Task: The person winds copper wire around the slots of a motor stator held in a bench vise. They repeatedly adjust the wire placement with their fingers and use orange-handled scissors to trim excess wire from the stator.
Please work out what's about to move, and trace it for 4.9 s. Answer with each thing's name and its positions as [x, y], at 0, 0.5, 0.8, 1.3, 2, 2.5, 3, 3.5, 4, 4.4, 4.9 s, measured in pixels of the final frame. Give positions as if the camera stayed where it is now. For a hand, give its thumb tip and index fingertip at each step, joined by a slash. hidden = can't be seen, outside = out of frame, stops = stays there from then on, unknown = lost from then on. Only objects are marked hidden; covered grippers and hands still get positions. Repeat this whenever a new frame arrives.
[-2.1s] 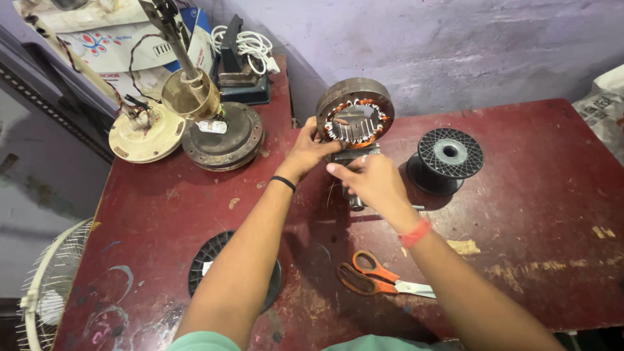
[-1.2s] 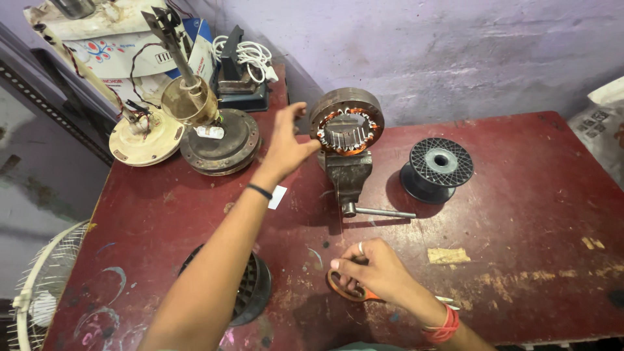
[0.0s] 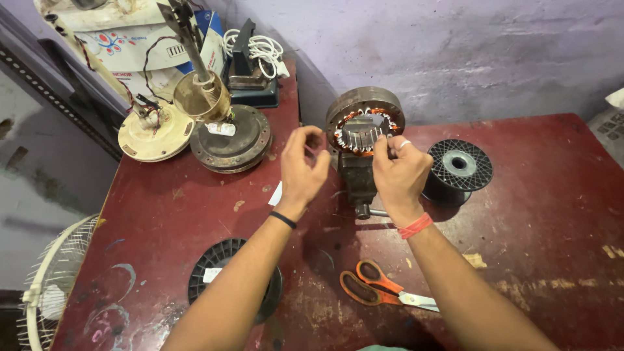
thin copper wire strand: [371, 142] [367, 132] [363, 133] [354, 143] [344, 149] [345, 150] [358, 156] [359, 161] [359, 165] [362, 168] [364, 170]
left hand: [321, 151]/[320, 135] [308, 76]/[336, 104] [323, 88]/[356, 118] [330, 94]/[349, 115] [323, 94]/[342, 122] [321, 103]/[329, 114] [322, 106]/[326, 115] [326, 117]/[333, 122] [327, 154]/[347, 130] [338, 157]/[352, 125] [354, 157]/[350, 128]
right hand: [381, 135]/[383, 149] [371, 126]/[374, 139] [370, 126]/[372, 134] [355, 142]/[362, 138] [340, 153]/[344, 151] [343, 153]/[347, 150] [359, 162]/[361, 167] [359, 165]/[360, 175] [360, 174]/[360, 182] [361, 177]/[362, 184] [366, 180]/[367, 187]

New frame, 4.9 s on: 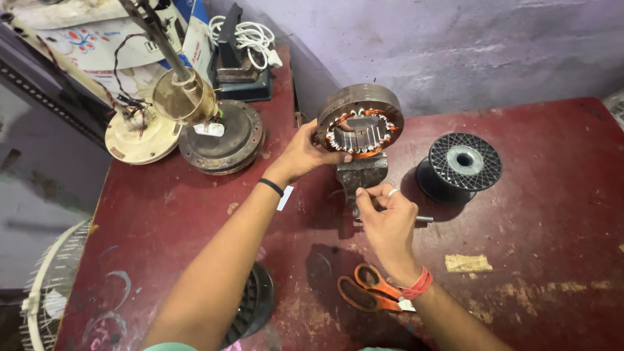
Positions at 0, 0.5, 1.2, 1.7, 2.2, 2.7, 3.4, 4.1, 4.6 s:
orange-handled scissors: [395, 301] [395, 301] [395, 301] [395, 301] [395, 301] [395, 301] [430, 287] [497, 176] [449, 209]
thin copper wire strand: [359, 175] [353, 159] hidden hidden hidden hidden hidden hidden hidden
left hand: [349, 161]/[345, 128] [348, 157]/[345, 129] [348, 156]/[345, 126] [347, 157]/[343, 131] [346, 160]/[342, 130] [345, 165]/[333, 126] [403, 298]/[401, 243] [394, 237]/[391, 261] [348, 169]/[313, 130]
right hand: [360, 188]/[362, 195] [393, 172]/[416, 153] [354, 153]/[352, 124] [354, 152]/[352, 125] [354, 158]/[351, 131] [416, 182]/[427, 160] [467, 307]/[462, 304] [438, 210]/[427, 212] [391, 192]/[389, 182]

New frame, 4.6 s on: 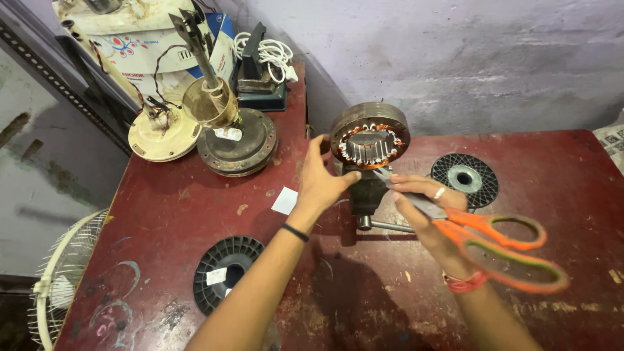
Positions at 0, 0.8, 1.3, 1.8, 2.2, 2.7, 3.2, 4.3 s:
orange-handled scissors: [450, 219] [444, 205] [438, 211] [443, 208] [441, 211] [551, 120] [396, 92] [395, 89]
left hand: [358, 175]/[328, 136] [360, 169]/[351, 137] [360, 167]/[352, 138] [359, 166]/[350, 136] [359, 167]/[350, 136] [358, 165]/[344, 131] [366, 162]/[351, 126] [367, 161]/[352, 123]
right hand: [398, 197]/[397, 188] [390, 183]/[387, 178] [389, 190]/[388, 185] [395, 184]/[394, 181] [390, 186]/[390, 181] [499, 104]/[511, 101] [382, 112]/[374, 115] [378, 115]/[375, 117]

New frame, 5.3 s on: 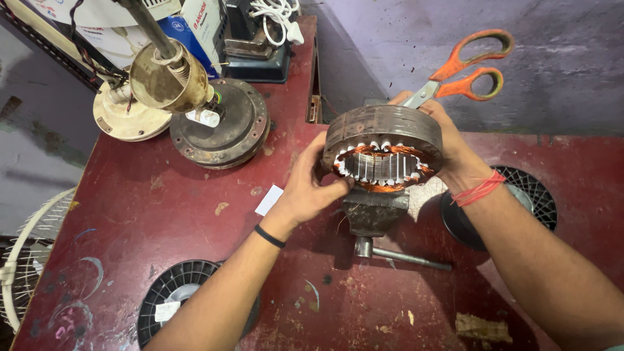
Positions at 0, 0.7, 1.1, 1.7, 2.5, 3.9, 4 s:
orange-handled scissors: [433, 87] [432, 86] [431, 85] [430, 82] [488, 284] [389, 350] [389, 350]
thin copper wire strand: hidden hidden hidden hidden hidden [361, 236] [371, 224]
left hand: [348, 183]/[347, 133] [348, 183]/[344, 128] [347, 184]/[348, 142] [348, 184]/[351, 146] [336, 177]/[327, 129] [343, 238]/[355, 225] [347, 233]/[354, 220]
right hand: [398, 121]/[388, 112] [404, 108]/[389, 111] [400, 112]/[390, 118] [399, 116]/[393, 120] [460, 316]/[455, 313] [366, 268]/[367, 263] [387, 236]/[387, 234]

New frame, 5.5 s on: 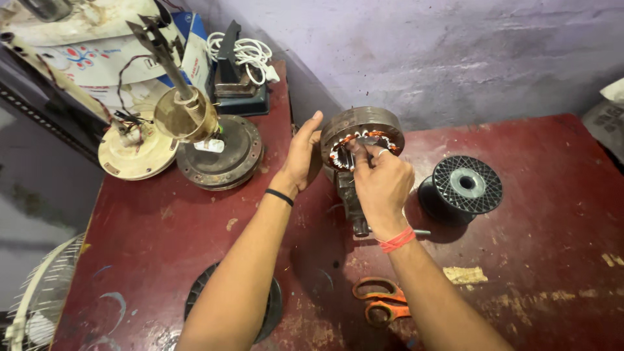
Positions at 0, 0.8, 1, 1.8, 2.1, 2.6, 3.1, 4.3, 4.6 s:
orange-handled scissors: [406, 305] [406, 305] [406, 305] [406, 305] [406, 305] [406, 305] [406, 305] [412, 317] [457, 220]
thin copper wire strand: [354, 145] [355, 162] [356, 165] [360, 174] [360, 179] [358, 182] [359, 182] hidden hidden
left hand: [317, 114]/[349, 135] [308, 123]/[339, 135] [310, 122]/[339, 136] [316, 125]/[341, 133] [314, 145]/[335, 139] [352, 172]/[346, 131] [333, 171]/[337, 139] [312, 156]/[307, 161] [324, 171]/[321, 179]
right hand: [357, 145]/[361, 149] [350, 177]/[357, 164] [356, 177]/[365, 168] [357, 183]/[359, 192] [355, 190]/[359, 199] [355, 194]/[359, 203] [365, 197]/[377, 191] [429, 341]/[428, 339] [439, 237]/[436, 240]

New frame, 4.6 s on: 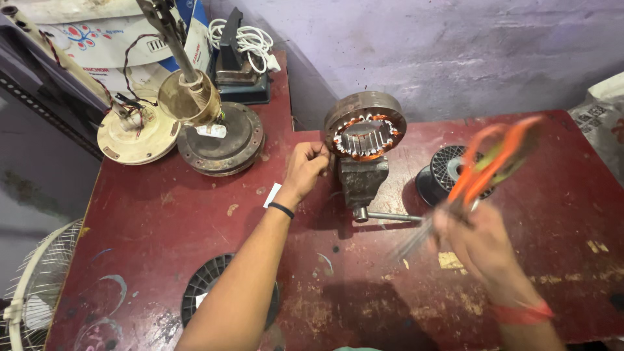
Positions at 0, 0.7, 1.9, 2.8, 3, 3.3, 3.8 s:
orange-handled scissors: [455, 203] [431, 152] [427, 153] [450, 228] [417, 249] [405, 282] [395, 280]
left hand: [327, 159]/[323, 166] [329, 163]/[330, 163] [333, 165]/[333, 164] [356, 154]/[328, 126] [348, 154]/[334, 129] [343, 160]/[338, 131] [343, 158]/[344, 137]
right hand: [438, 219]/[434, 223] [403, 148]/[394, 154] [404, 151]/[401, 151] [420, 225]/[415, 227] [405, 266]/[408, 271] [407, 304]/[421, 299] [397, 162]/[415, 128]

